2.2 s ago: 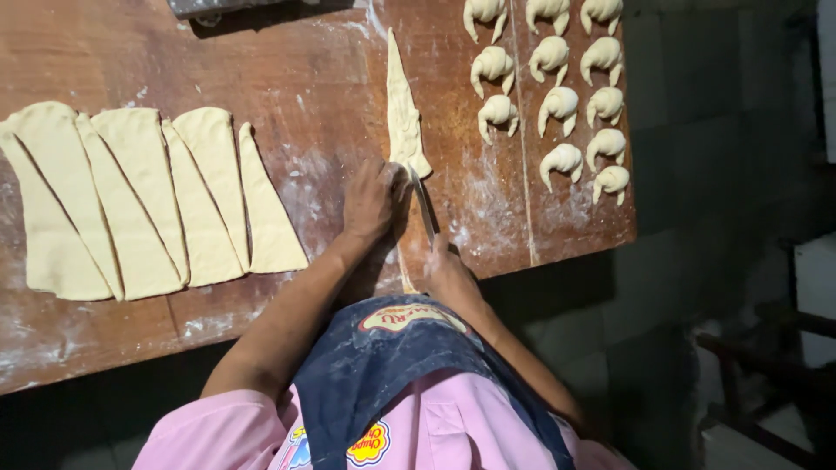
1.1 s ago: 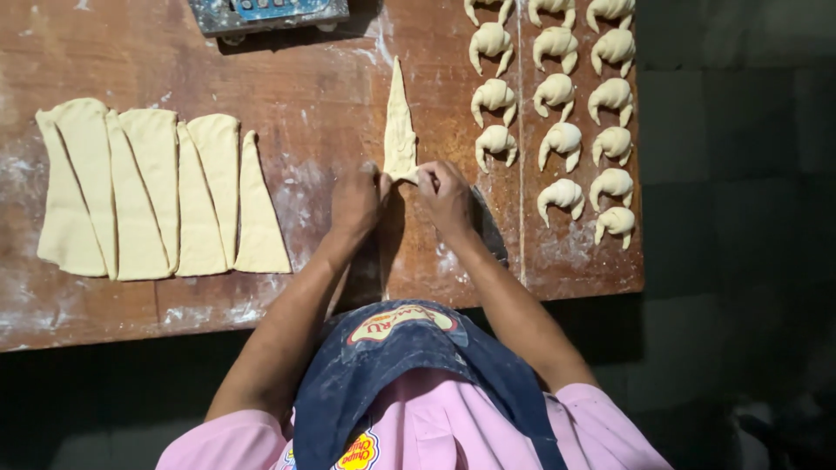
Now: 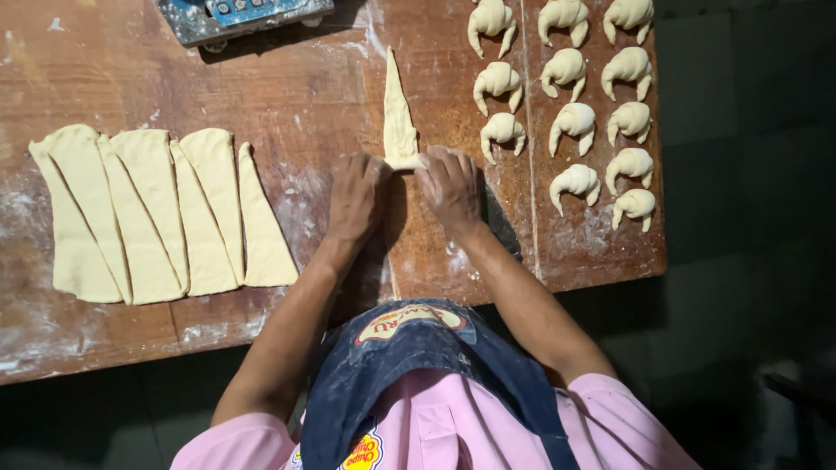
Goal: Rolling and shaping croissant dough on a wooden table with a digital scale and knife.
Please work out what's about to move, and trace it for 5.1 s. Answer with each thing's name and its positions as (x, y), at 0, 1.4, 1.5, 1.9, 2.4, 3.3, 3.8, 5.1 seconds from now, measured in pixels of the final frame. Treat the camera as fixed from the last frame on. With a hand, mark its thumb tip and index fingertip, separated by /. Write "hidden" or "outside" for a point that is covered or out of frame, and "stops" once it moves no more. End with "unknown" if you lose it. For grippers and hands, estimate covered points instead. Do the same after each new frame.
croissant dough piece: (400, 133) (401, 149) (404, 155) (401, 146) (400, 126) (398, 90) (401, 84) (544, 184)
left hand: (383, 180)/(383, 165) (421, 174)/(370, 120) (419, 176)/(369, 119) (418, 194)/(373, 144) (416, 176)/(369, 124) (413, 126)/(356, 67) (375, 97)/(369, 84) (512, 197)/(510, 194)
right hand: (420, 170)/(423, 152) (406, 173)/(424, 112) (406, 177)/(425, 112) (400, 182)/(425, 130) (397, 168)/(430, 115) (391, 118)/(438, 56) (419, 97)/(420, 64) (546, 230)/(557, 201)

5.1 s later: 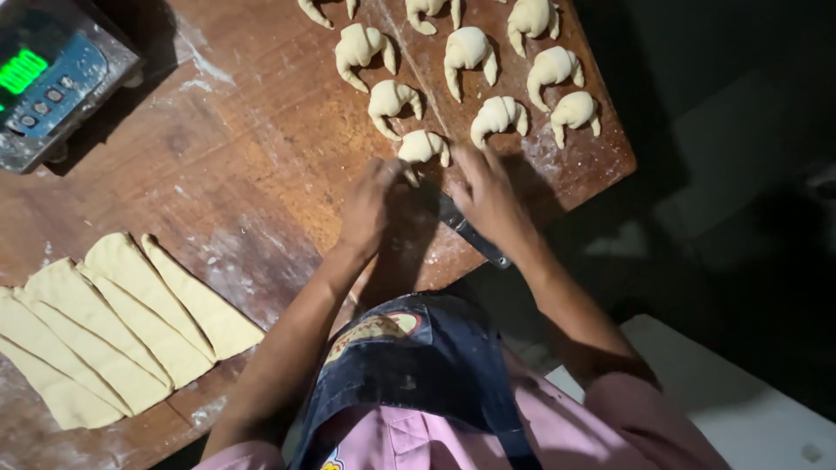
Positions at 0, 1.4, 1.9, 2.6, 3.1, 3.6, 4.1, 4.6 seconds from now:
black-handled knife: (462, 227) (462, 227) (462, 227) (462, 227) (462, 227) (395, 195) (327, 196) outside
croissant dough piece: (422, 146) (427, 100) stops
croissant dough piece: (209, 308) (237, 243) (212, 269) outside outside stops
flat dough triangle: (141, 285) (141, 285) (141, 285) (141, 285) (141, 285) (201, 238) (19, 197) outside
left hand: (396, 174)/(397, 169) (235, 312)/(227, 306) (189, 291)/(212, 279) outside outside (137, 193)/(132, 191) outside outside
right hand: (451, 191)/(450, 155) (259, 305)/(244, 296) (201, 340)/(190, 326) outside outside (408, 228)/(414, 183) (364, 223)/(363, 205) outside

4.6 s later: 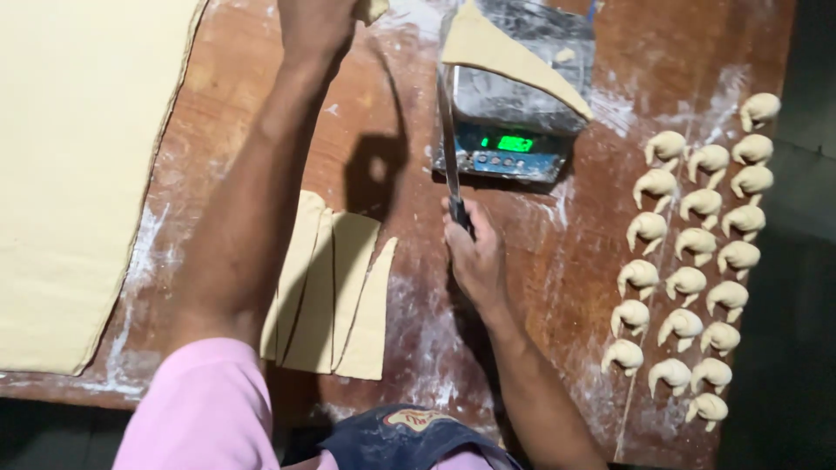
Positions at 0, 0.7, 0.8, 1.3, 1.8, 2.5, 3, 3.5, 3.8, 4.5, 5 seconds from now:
black-handled knife: (452, 170) (307, 97) (300, 101) (323, 91) (323, 91) (323, 91) (323, 91) (323, 91) (287, 92) (460, 354) (506, 377)
croissant dough piece: (503, 55) (503, 55) (503, 55) (503, 55) (503, 55) (503, 55) (503, 55) (500, 63) (497, 69) (505, 92) (487, 172)
flat dough triangle: (375, 10) (310, 48) (325, 63) stops
small dough scrap: hidden hidden (287, 105) (406, 111) (501, 25) (494, 36) (490, 43) (492, 54) (494, 61) hidden hidden
left hand: outside/(336, 3) (285, 89)/(282, 87) (281, 96)/(280, 91) (397, 112)/(405, 89) unknown
right hand: (450, 225)/(445, 209) (336, 139)/(349, 137) (333, 142)/(344, 137) (411, 133)/(419, 102) (516, 42)/(519, 23) (524, 81)/(502, 38) (537, 102)/(532, 52) (345, 187)/(345, 155) (339, 192)/(339, 176) (431, 387)/(433, 357) (474, 408)/(483, 384)

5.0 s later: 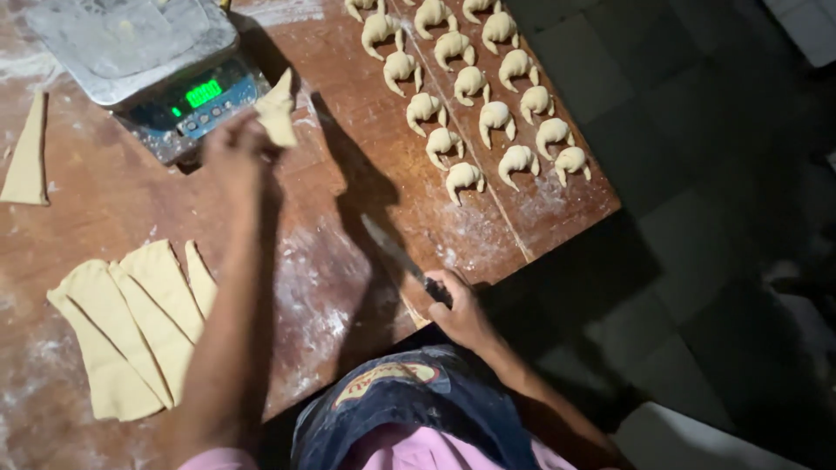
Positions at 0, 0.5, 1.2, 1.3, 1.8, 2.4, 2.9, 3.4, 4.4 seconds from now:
black-handled knife: (409, 265) (417, 252) (383, 260) (392, 275) (416, 229) (430, 247) stops
croissant dough piece: (277, 111) (344, 189) (345, 195) (346, 202) (345, 236) (342, 223) (342, 218) stops
left hand: (260, 127)/(254, 111) (373, 247)/(370, 233) (364, 241)/(356, 236) (362, 244)/(354, 241) (355, 289)/(339, 272) (344, 267)/(332, 269) (349, 269)/(340, 262) (337, 265)/(331, 251) (336, 250)/(319, 221)
right hand: (434, 300)/(428, 278) (432, 282)/(432, 278) (411, 284)/(421, 277) (422, 295)/(430, 285) (425, 269)/(430, 233) (375, 247)/(377, 243) (374, 253)/(370, 239) (376, 243)/(371, 233) (364, 234)/(356, 204)

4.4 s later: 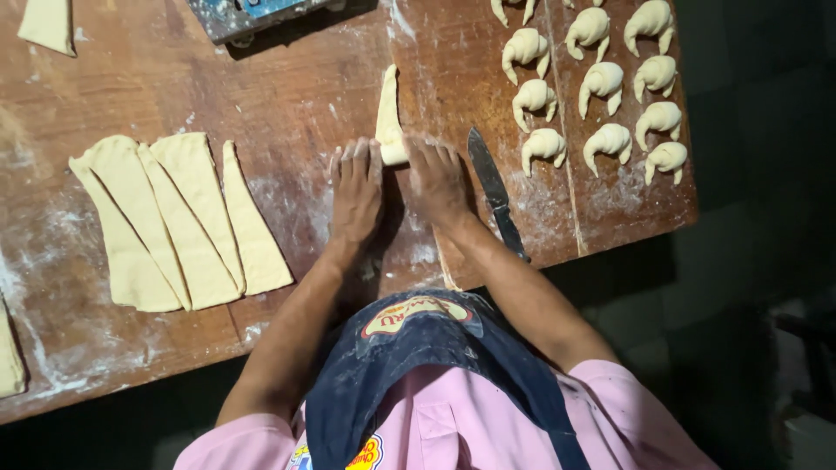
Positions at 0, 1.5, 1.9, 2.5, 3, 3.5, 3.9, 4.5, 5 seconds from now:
croissant dough piece: (391, 141) (390, 153) (389, 144) (389, 138) (388, 104) (385, 93) (386, 95) (474, 157) (581, 188)
left hand: (376, 179)/(367, 142) (400, 206)/(358, 155) (396, 188)/(351, 138) (402, 191)/(357, 136) (403, 143)/(342, 80) (404, 142)/(334, 66) (368, 110)/(363, 84) (453, 171)/(448, 157) (536, 210)/(533, 196)
right hand: (410, 169)/(411, 135) (396, 199)/(420, 142) (392, 179)/(422, 122) (391, 177)/(421, 124) (381, 136)/(426, 75) (380, 128)/(425, 46) (408, 105)/(399, 75) (467, 174)/(468, 147) (564, 214)/(568, 179)

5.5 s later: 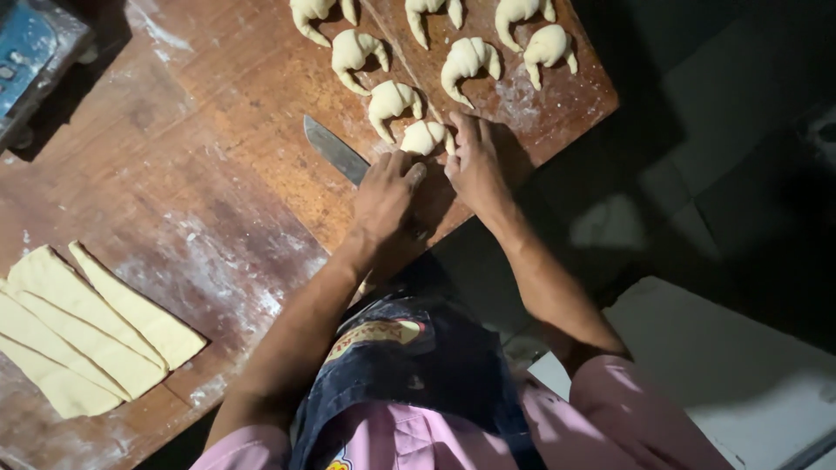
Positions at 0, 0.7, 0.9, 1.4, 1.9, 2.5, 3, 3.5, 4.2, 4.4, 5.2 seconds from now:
black-handled knife: (345, 158) (325, 164) (303, 169) (250, 233) (250, 233) (250, 233) (268, 223) outside outside stops
croissant dough piece: (425, 137) (378, 150) (378, 150) (378, 150) (378, 150) (378, 150) (378, 150) (378, 150) (378, 150) hidden hidden
flat dough triangle: (148, 317) (148, 317) (137, 292) (71, 319) (50, 294) outside outside stops
left hand: (421, 175)/(417, 164) (188, 291)/(165, 276) (181, 348)/(156, 329) (122, 339)/(84, 341) (59, 275)/(83, 263) outside outside outside outside outside outside
right hand: (452, 154)/(454, 109) (377, 201)/(365, 178) (368, 193)/(347, 164) (148, 308)/(119, 303) (49, 260)/(67, 246) outside (338, 245)/(339, 186) outside outside outside outside

